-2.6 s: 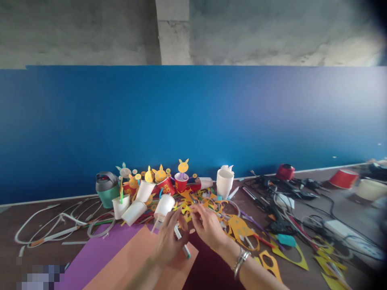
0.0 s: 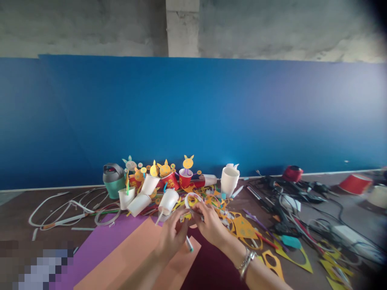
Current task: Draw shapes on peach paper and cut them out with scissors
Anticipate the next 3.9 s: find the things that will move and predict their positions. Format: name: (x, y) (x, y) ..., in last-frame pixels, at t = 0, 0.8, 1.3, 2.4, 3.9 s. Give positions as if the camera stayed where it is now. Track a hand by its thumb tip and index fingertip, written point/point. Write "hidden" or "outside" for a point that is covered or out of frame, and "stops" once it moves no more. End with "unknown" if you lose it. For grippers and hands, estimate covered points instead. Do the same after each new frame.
round peach paper cutout: (183, 228) (181, 227) (181, 227) (179, 228) (190, 210)
roll of white tape: (193, 202) (191, 207) (192, 206) hidden (230, 212)
left hand: (187, 219)/(190, 210) (184, 215)/(186, 217) (183, 214)/(185, 217) (185, 210)/(185, 216) (186, 212)/(184, 218)
right hand: (196, 214)/(193, 215) (194, 217)/(190, 217) (195, 218)/(189, 216) (220, 205)/(215, 203) (199, 203)/(200, 202)

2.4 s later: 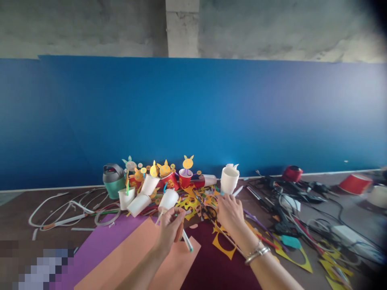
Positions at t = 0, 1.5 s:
round peach paper cutout: (179, 228) (189, 211)
right hand: (220, 205)/(215, 204) (199, 203)/(200, 203)

